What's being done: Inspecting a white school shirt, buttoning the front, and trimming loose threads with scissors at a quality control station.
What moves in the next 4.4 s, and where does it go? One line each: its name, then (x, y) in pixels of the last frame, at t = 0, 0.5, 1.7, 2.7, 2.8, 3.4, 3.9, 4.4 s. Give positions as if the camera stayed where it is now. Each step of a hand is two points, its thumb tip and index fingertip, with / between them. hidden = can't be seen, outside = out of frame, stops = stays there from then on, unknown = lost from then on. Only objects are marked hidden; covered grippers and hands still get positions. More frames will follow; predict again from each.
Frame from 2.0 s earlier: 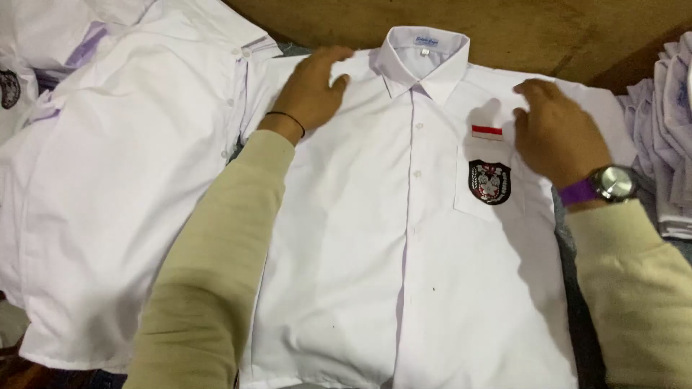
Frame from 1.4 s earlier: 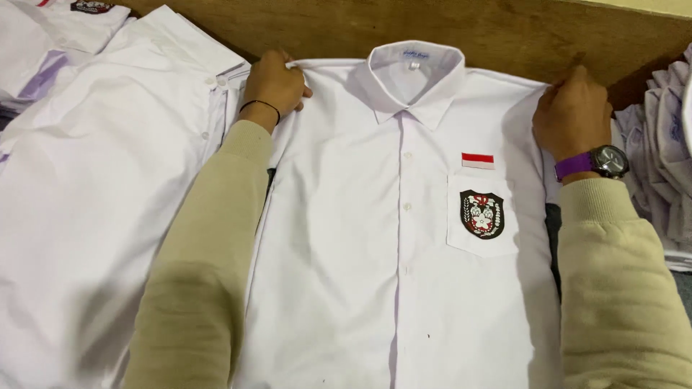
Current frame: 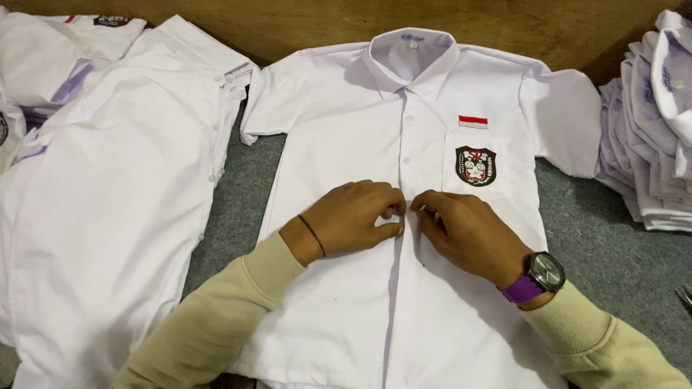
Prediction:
white short-sleeved school shirt with flag patch and pocket badge: (403, 205) (409, 195) (408, 195) (408, 193) (407, 194) (395, 195) (411, 194) (415, 195)
left hand: (398, 226)/(395, 218) (400, 215)/(405, 202) (398, 208)/(403, 202) (395, 204)/(403, 203) (395, 205)/(403, 202) (387, 219)/(390, 207) (405, 217)/(403, 208) (406, 217)/(408, 205)
right hand: (425, 217)/(416, 209) (411, 205)/(416, 213) (417, 203)/(416, 212) (417, 212)/(410, 205) (416, 212)/(410, 205) (399, 215)/(394, 203) (426, 216)/(417, 196) (428, 219)/(419, 192)

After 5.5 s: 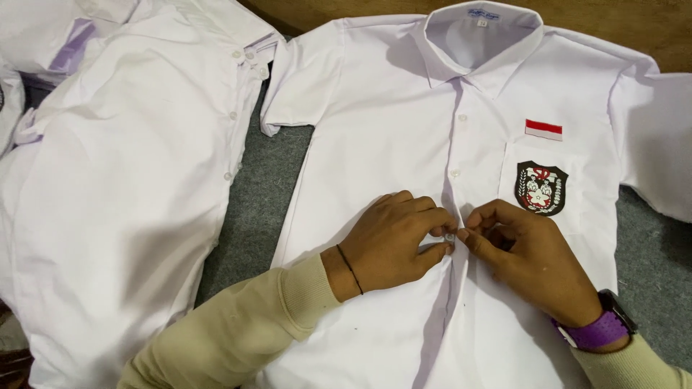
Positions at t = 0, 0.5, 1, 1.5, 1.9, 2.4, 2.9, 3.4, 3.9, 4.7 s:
right hand: (465, 237)/(464, 233) (461, 237)/(470, 252) (463, 238)/(464, 248) (464, 238)/(461, 247) (462, 237)/(462, 249) (460, 237)/(466, 250) (462, 238)/(468, 249) (464, 239)/(465, 248) stops

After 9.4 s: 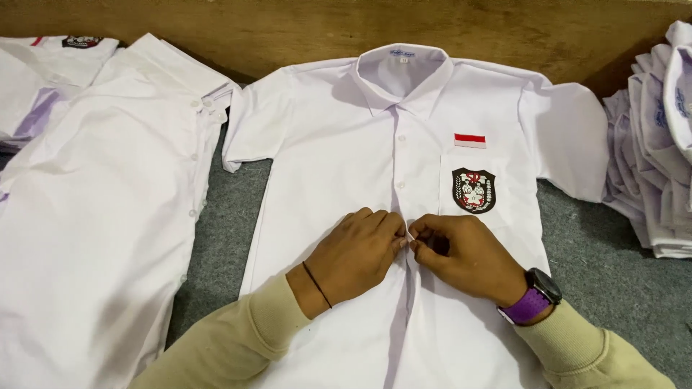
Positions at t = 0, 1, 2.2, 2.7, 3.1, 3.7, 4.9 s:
left hand: (396, 241)/(396, 239) (388, 243)/(391, 238) (392, 238)/(393, 237) (391, 239)/(397, 229) (390, 237)/(395, 229) (386, 236)/(396, 230) (391, 242)/(400, 215)

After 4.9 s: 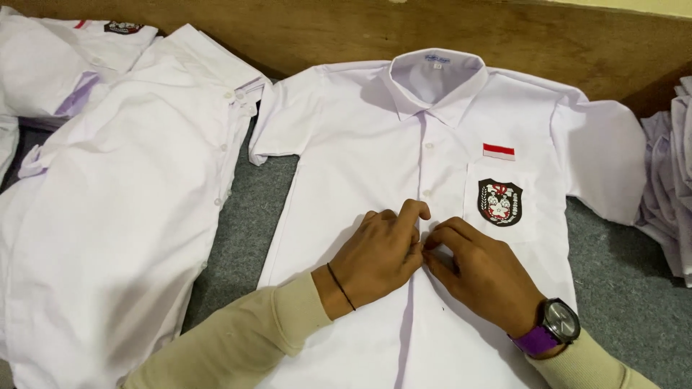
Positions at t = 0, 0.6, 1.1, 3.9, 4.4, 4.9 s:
white short-sleeved school shirt with flag patch and pocket badge: (424, 230) (424, 231) (423, 232) (421, 249) (421, 249) (423, 241)
right hand: (428, 257)/(432, 248) (433, 255)/(429, 244) (434, 256)/(428, 241) (430, 105)/(434, 101) (430, 104)/(436, 98) (454, 179)/(445, 149)

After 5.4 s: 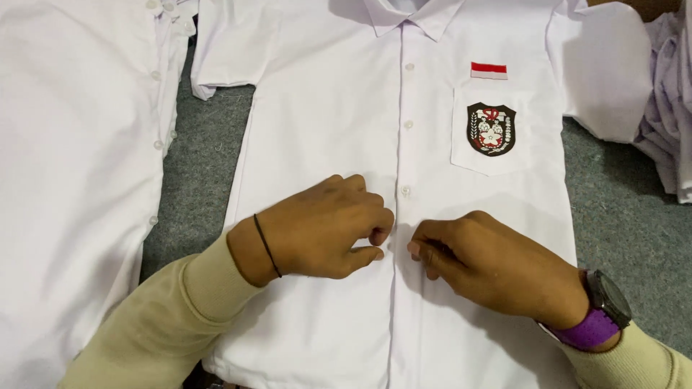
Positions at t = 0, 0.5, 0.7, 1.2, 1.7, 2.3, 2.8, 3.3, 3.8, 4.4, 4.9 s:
left hand: (380, 255)/(371, 245) (407, 275)/(399, 252) (403, 290)/(401, 253) (403, 267)/(392, 260) (407, 270)/(390, 258) (399, 276)/(390, 258) (394, 272)/(392, 260) (393, 273)/(391, 269) (395, 270)/(400, 269) (407, 280)/(395, 260) (403, 270)/(407, 260)
right hand: (418, 254)/(437, 270) (403, 272)/(429, 282) (416, 269)/(420, 279) (433, 274)/(426, 282) (433, 268)/(432, 278) (425, 267)/(433, 279) (424, 278)/(428, 270) (415, 274)/(414, 259) (412, 265)/(412, 260) (418, 277)/(415, 252) (426, 278)/(422, 264)

